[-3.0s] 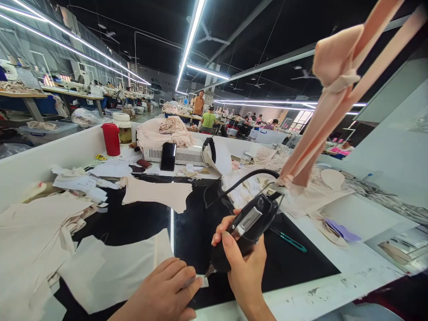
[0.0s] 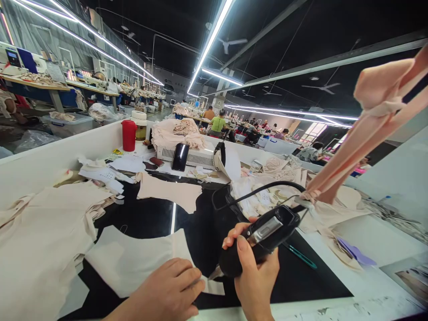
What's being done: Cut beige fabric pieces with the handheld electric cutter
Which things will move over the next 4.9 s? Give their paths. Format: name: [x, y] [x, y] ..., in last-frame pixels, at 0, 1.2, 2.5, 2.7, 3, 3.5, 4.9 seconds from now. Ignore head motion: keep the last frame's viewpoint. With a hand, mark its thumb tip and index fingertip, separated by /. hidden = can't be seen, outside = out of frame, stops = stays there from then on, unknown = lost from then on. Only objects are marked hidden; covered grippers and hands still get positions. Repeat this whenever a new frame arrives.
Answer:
black handheld electric cutter: [259, 239] [265, 248] [273, 239] [269, 228] [264, 221] [256, 216] [246, 223]
beige fabric piece: [142, 261] [140, 260] [144, 257] [153, 253] [167, 267] [172, 280] [168, 284]
left hand: [198, 301]/[201, 288] [199, 304]/[204, 287] [187, 283]/[199, 272] [172, 272]/[186, 276] [168, 290]/[173, 305] [188, 289]/[209, 257] [190, 300]/[200, 267]
right hand: [238, 230]/[249, 224] [243, 239]/[252, 230] [250, 229]/[260, 224] [250, 219]/[258, 218] [246, 215]/[254, 213] [239, 213]/[243, 213] [228, 221]/[233, 213]

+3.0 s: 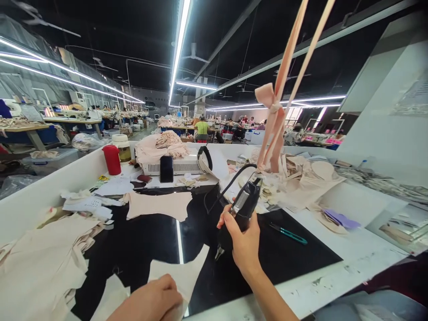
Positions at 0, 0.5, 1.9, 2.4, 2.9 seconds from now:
black handheld electric cutter: [240, 212] [232, 209] [224, 218] [223, 224] [221, 230]
beige fabric piece: [164, 281] [170, 293] [167, 298] [164, 304] [161, 305]
left hand: [168, 304]/[174, 318] [188, 298]/[204, 260] [190, 308]/[198, 273] [189, 306]/[203, 268] [186, 312]/[211, 254]
right hand: [223, 211]/[232, 207] [216, 211]/[221, 209] [207, 220]/[213, 212] [204, 226]/[212, 220] [200, 234]/[208, 226]

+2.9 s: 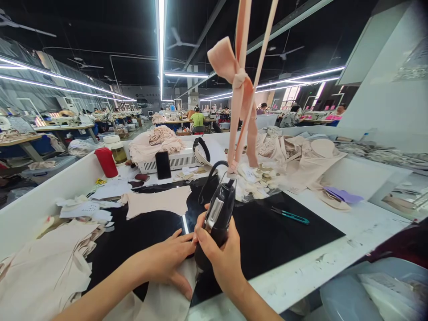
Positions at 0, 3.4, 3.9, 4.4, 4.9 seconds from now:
black handheld electric cutter: [217, 221] hidden hidden [231, 224] [198, 202]
beige fabric piece: [167, 299] hidden [172, 301] [174, 293] [175, 289]

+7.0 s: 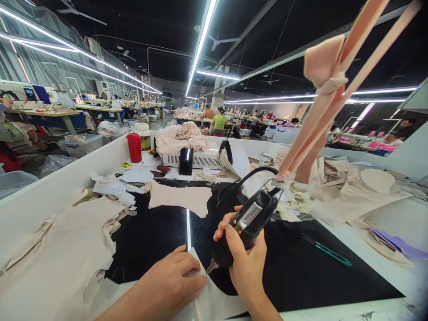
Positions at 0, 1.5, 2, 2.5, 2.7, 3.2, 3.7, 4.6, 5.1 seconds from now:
black handheld electric cutter: [247, 225] [280, 241] [301, 260] [304, 259] [301, 256] [284, 251] [272, 246] [255, 234] [276, 193]
beige fabric piece: [199, 304] [177, 283] [171, 289] [172, 293] [173, 293] [172, 294] [168, 292] [170, 282] [178, 265]
left hand: [201, 285]/[206, 287] [214, 307]/[222, 306] [220, 307]/[225, 308] [233, 320]/[230, 304] outside/[230, 304] outside/[230, 304] outside/[228, 302] [213, 304]/[219, 291] [199, 271]/[207, 278]
right hand: [225, 223]/[237, 213] [255, 236]/[266, 224] [270, 254]/[283, 240] [273, 254]/[284, 242] [273, 249]/[282, 237] [258, 244]/[269, 234] [248, 240]/[260, 228] [237, 229]/[244, 220] [276, 248]/[282, 244]

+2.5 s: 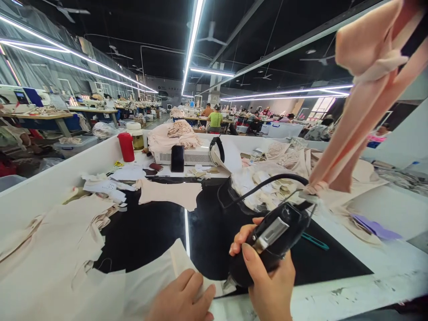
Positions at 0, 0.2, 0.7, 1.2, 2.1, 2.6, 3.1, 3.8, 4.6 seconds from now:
black handheld electric cutter: [271, 241] [269, 238] [254, 235] [244, 231] [230, 222] [251, 184] stops
beige fabric piece: [157, 280] [158, 280] [158, 281] [155, 281] [158, 272] [165, 257] [159, 241] [170, 194] [166, 193]
left hand: [213, 301]/[212, 288] [211, 305]/[212, 288] [211, 306]/[212, 288] [213, 313]/[210, 286] [199, 290]/[204, 278] [186, 261]/[194, 267] [179, 194]/[184, 190] [157, 183]/[154, 181] [105, 219]/[113, 211]
right hand: [242, 236]/[254, 227] [241, 233]/[253, 223] [230, 230]/[242, 221] [222, 226]/[235, 216] [212, 217]/[222, 210] [251, 234]/[258, 230] unknown

